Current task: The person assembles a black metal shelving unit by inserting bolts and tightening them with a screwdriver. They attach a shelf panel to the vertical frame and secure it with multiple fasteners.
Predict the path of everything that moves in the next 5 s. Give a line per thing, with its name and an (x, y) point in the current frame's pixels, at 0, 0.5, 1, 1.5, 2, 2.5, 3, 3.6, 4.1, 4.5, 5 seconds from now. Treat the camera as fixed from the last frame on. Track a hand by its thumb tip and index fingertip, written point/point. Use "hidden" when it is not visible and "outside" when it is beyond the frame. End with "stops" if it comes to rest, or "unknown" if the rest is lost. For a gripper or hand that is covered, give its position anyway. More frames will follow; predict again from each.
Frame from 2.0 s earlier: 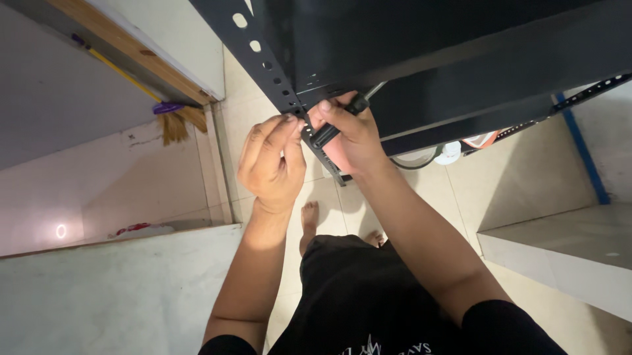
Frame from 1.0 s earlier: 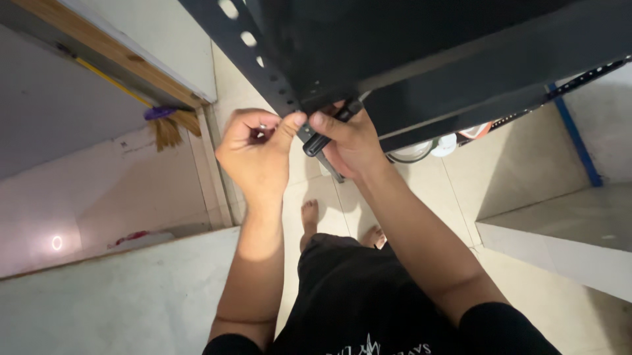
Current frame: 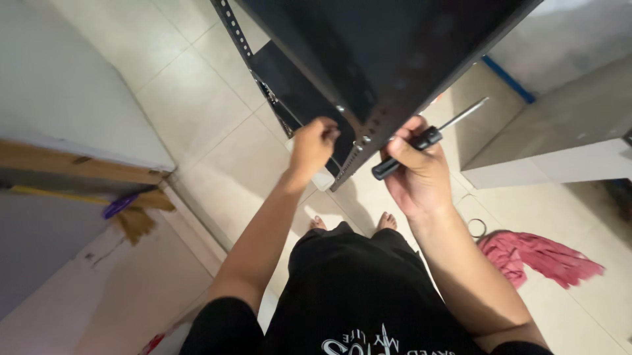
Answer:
black-handled screwdriver: (428, 138) (454, 156) (421, 150) (417, 130) (407, 109) (403, 124) (398, 135) (394, 122) (395, 125) (403, 131) (402, 134)
left hand: (336, 128)/(337, 122) (372, 139)/(369, 130) (348, 121)/(351, 113) (352, 104)/(370, 86) (362, 38)/(385, 60) (358, 1)/(387, 14) (353, 18)/(375, 14) (339, 59)/(355, 54) (327, 56)/(338, 69) (339, 85)/(352, 83) (359, 81)/(377, 82)
right hand: (392, 141)/(407, 124) (417, 151)/(440, 156) (383, 148)/(408, 152) (375, 130)/(403, 135) (372, 99)/(384, 84) (369, 100)/(384, 117) (358, 114)/(380, 135) (359, 118)/(382, 130) (356, 116)/(380, 127) (363, 118)/(388, 132) (364, 119)/(387, 134)

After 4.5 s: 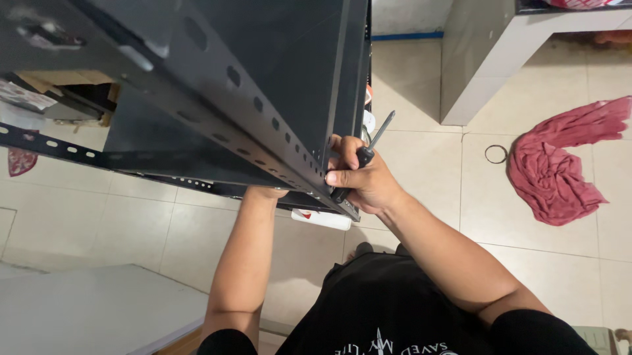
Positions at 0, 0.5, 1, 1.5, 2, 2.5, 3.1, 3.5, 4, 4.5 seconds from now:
black-handled screwdriver: (363, 156) (366, 157) (368, 158) (367, 155) (368, 152) (371, 151) (375, 153) (381, 153) (375, 144) (364, 132)
left hand: (293, 163)/(301, 152) (301, 153)/(314, 139) (296, 153)/(309, 141) (287, 147)/(303, 131) (289, 143)/(309, 123) (296, 144)/(326, 126) (300, 152)/(330, 125) (304, 159)/(322, 126) (318, 158)/(332, 128) (305, 148)/(308, 131)
right hand: (328, 177)/(354, 166) (329, 175)/(356, 167) (330, 177)/(358, 170) (328, 176)/(358, 167) (329, 174)/(359, 164) (330, 171)/(361, 163) (331, 173)/(364, 166) (335, 171)/(369, 166) (334, 162)/(364, 157) (323, 150)/(353, 143)

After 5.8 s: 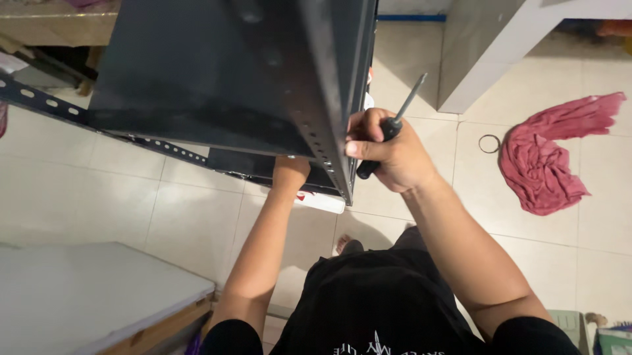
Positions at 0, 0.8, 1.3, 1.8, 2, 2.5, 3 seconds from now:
black-handled screwdriver: (391, 127) (343, 129) (370, 125) (423, 125) (425, 133) (416, 150) (396, 156)
left hand: (304, 157)/(303, 157) (312, 135)/(312, 131) (338, 153)/(338, 150) (389, 150)/(390, 146) (363, 175)/(362, 173) (336, 171)/(336, 170) (323, 164)/(332, 144)
right hand: (347, 150)/(380, 142) (305, 147)/(335, 141) (334, 148)/(365, 140) (384, 147)/(416, 140) (382, 148)/(413, 144) (371, 157)/(398, 160) (357, 170)/(384, 169)

